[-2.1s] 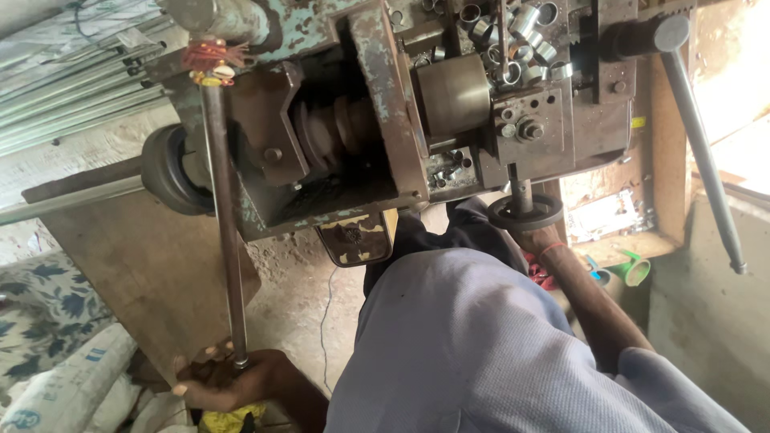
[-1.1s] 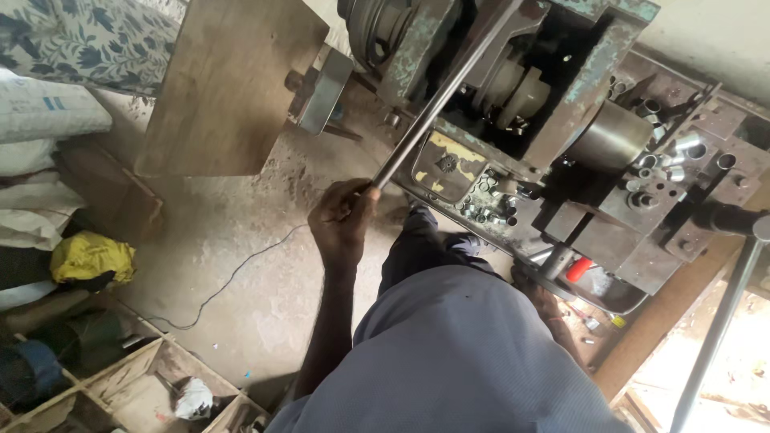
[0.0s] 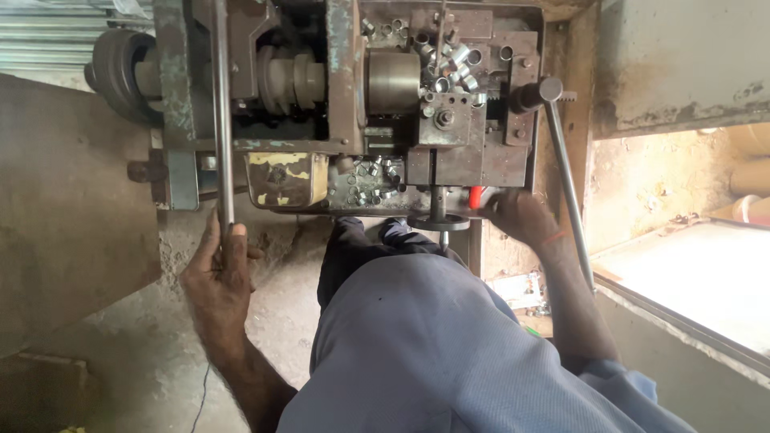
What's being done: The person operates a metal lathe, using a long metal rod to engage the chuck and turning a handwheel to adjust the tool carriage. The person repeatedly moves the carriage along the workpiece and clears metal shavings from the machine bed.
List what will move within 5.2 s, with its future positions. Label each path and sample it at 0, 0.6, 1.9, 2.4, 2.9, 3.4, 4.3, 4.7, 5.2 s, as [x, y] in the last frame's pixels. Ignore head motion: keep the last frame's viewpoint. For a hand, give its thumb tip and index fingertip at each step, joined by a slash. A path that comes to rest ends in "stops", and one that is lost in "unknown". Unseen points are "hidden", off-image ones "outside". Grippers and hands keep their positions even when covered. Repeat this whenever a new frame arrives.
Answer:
long steel chuck lever rod: [223, 120] [225, 115] [228, 118] [231, 122] [234, 125] [234, 131] [229, 129] [216, 112] [215, 95]
pile of shiny cut metal rings: [449, 67] [452, 74] [438, 81] [440, 86] [437, 93] [446, 86] hidden hidden hidden
left hand: [242, 230]/[217, 206] [241, 233]/[219, 207] [250, 239]/[231, 220] [253, 239]/[232, 220] [254, 239]/[236, 220] [256, 239]/[236, 219] [252, 244]/[233, 221] [244, 237]/[226, 218] [239, 224]/[223, 204]
right hand: [486, 211]/[495, 206] [484, 114]/[501, 66] [459, 85]/[458, 56] [466, 76]/[461, 66] [459, 73]/[453, 68] [450, 75]/[445, 71] [493, 42]/[512, 18] [474, 113]/[497, 98] [502, 182]/[489, 173]

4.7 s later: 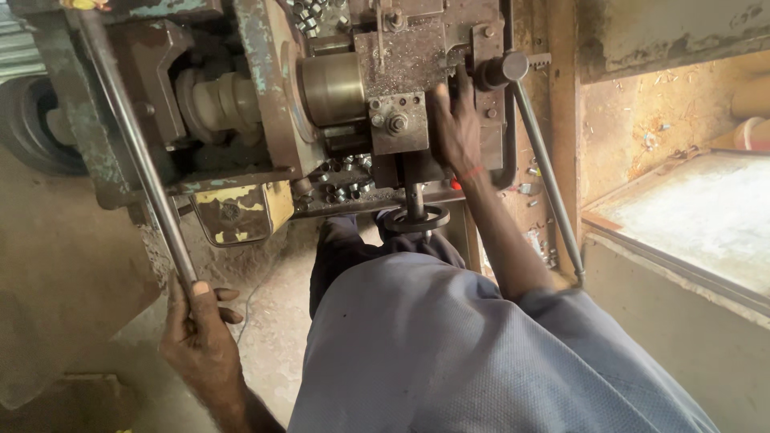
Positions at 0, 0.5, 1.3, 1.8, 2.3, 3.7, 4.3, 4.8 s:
long steel chuck lever rod: [140, 156] [131, 140] [143, 142] [146, 144] [148, 145] [173, 155] [177, 159] [188, 137]
left hand: [203, 284]/[182, 264] [194, 273]/[176, 251] [205, 270]/[182, 249] [207, 272]/[188, 252] [208, 276]/[188, 254] [207, 280]/[189, 253] [176, 298]/[215, 257] [326, 291]/[347, 278]
right hand: [440, 87]/[465, 62] [481, 160]/[465, 153] outside outside [531, 66]/[499, 56] [518, 137]/[563, 137] [536, 115]/[547, 134] [546, 110]/[559, 129]

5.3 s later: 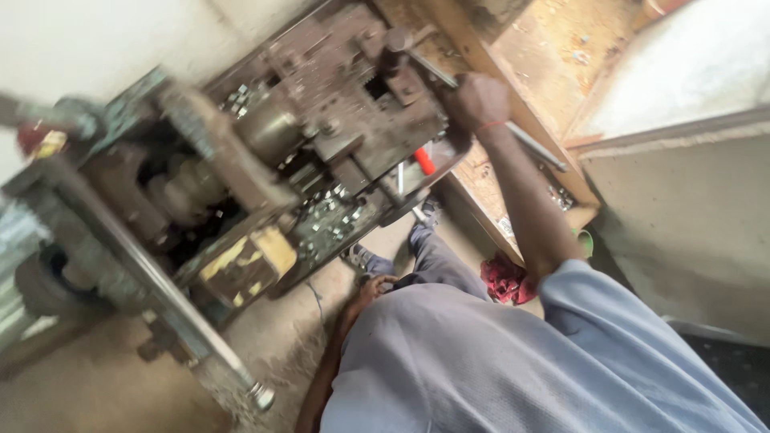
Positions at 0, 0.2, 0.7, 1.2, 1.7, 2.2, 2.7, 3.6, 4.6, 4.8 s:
long steel chuck lever rod: [156, 279] [156, 279] [156, 279] [156, 279] [156, 279] [156, 279] [237, 150] [241, 158] [150, 235] [155, 254]
dark metal handwheel: [404, 207] [404, 207] [404, 207] [404, 207] [404, 207] [404, 207] [404, 207] [404, 207] [441, 200] [447, 203]
cross slide with tool post: [330, 129] [330, 129] [330, 129] [330, 129] [330, 129] [330, 129] [330, 129] [330, 129] [409, 142] [413, 151]
left hand: [407, 281]/[419, 264] [391, 307]/[392, 293] [353, 306]/[355, 277] outside/[623, 337] [438, 420]/[484, 327] [363, 271]/[393, 267] [266, 257]/[228, 247] [280, 289]/[261, 276] [94, 368]/[97, 357] [113, 380]/[102, 372]
right hand: [440, 87]/[459, 91] [385, 117]/[392, 116] [261, 255]/[243, 218] [266, 281]/[259, 256] [292, 278]/[297, 263] [455, 155]/[476, 158] [530, 143]/[555, 143] [539, 85]/[562, 79] [465, 247]/[463, 228] [450, 241]/[444, 241]

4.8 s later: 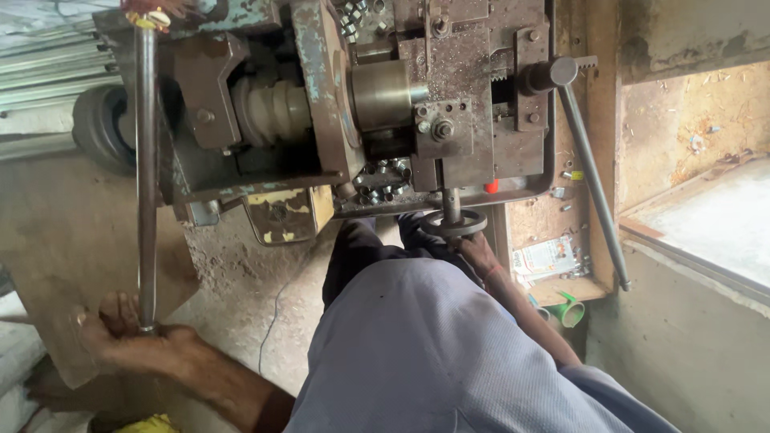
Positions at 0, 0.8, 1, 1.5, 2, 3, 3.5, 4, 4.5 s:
long steel chuck lever rod: [147, 178] [159, 193] [149, 167] [143, 167] [149, 180] [135, 189] [138, 188] [136, 192] [130, 185]
dark metal handwheel: [454, 223] [457, 222] [457, 221] [453, 217] [455, 219] [456, 215] [461, 222] [458, 217] [452, 207]
left hand: [81, 323]/[73, 306] [94, 325]/[61, 331] [107, 323]/[61, 322] [80, 298]/[32, 303] [94, 301]/[48, 317] [7, 340]/[40, 319] [10, 335]/[36, 317] [18, 331]/[41, 317] [12, 318]/[43, 304]
right hand: [450, 238]/[444, 235] [426, 227]/[431, 220] [436, 226]/[440, 223] [449, 252]/[443, 262] [434, 238]/[426, 227] [427, 241]/[429, 244] [437, 248]/[435, 253] [435, 235]/[434, 234] [475, 228]/[449, 241]

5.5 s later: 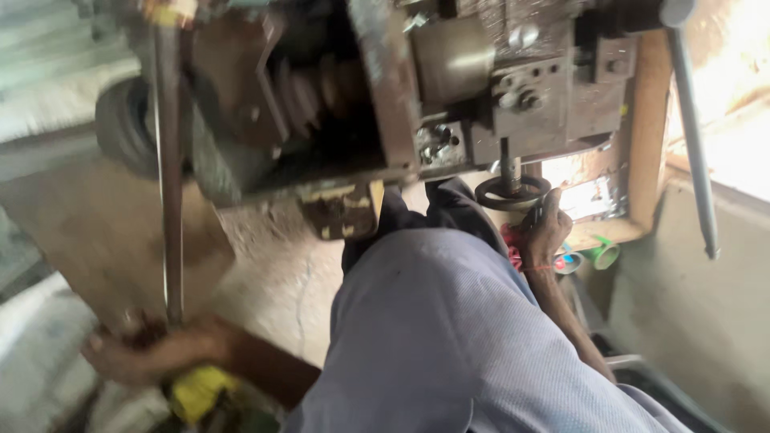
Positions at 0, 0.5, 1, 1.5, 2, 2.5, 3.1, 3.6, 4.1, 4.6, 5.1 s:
long steel chuck lever rod: [171, 174] [202, 177] [174, 251] [188, 230] [167, 228] [164, 230] [164, 227] [165, 224] [175, 230] [162, 227] [164, 224]
dark metal handwheel: [513, 191] [521, 185] [496, 193] [505, 197] stops
cross slide with tool post: [529, 100] [562, 84] [481, 105] [497, 108] [496, 113] [494, 114] [498, 110] stops
left hand: [100, 346]/[82, 337] [127, 317]/[111, 308] [139, 409]/[133, 392] [184, 360]/[149, 385] [104, 390]/[125, 367] [97, 391]/[119, 367] [97, 393]/[119, 363] [95, 396]/[120, 372] [137, 395]/[111, 388] [92, 395]/[112, 360] [92, 394]/[111, 359]
right hand: [561, 191]/[530, 209] [524, 195]/[517, 194] [493, 226]/[488, 226] [514, 204]/[514, 185] [518, 218]/[513, 214] [529, 200]/[502, 226] [563, 196]/[522, 219] [479, 201]/[483, 199] [510, 208]/[499, 201] [525, 203]/[520, 187] [544, 199]/[516, 209]

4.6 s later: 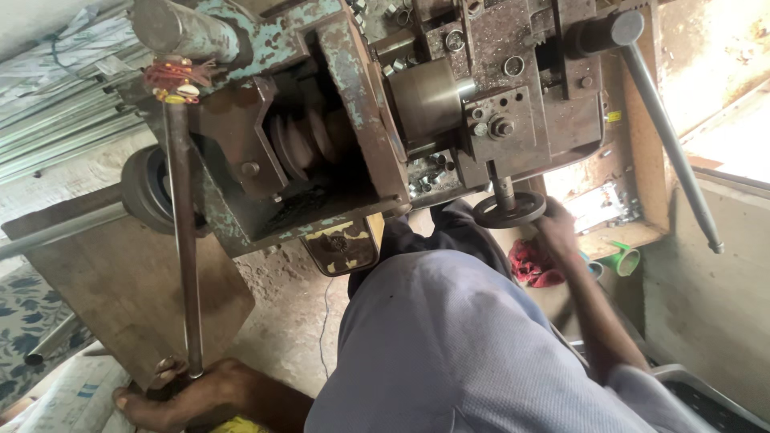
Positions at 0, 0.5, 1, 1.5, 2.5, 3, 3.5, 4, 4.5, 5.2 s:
left hand: [119, 396]/[136, 364] [120, 395]/[137, 363] [121, 396]/[141, 364] [130, 396]/[140, 369] [119, 398]/[145, 370] [123, 399]/[138, 367] [126, 398]/[142, 371] [140, 401]/[152, 376] [119, 405]/[133, 373] [127, 400]/[131, 370]
right hand: [528, 215]/[523, 199] [545, 211]/[519, 220] [521, 217]/[514, 237] [499, 234]/[489, 235] [515, 218]/[501, 237] [559, 208]/[527, 234] [511, 206]/[508, 204] [508, 222]/[501, 206] [484, 218]/[488, 216] [563, 206]/[529, 231]

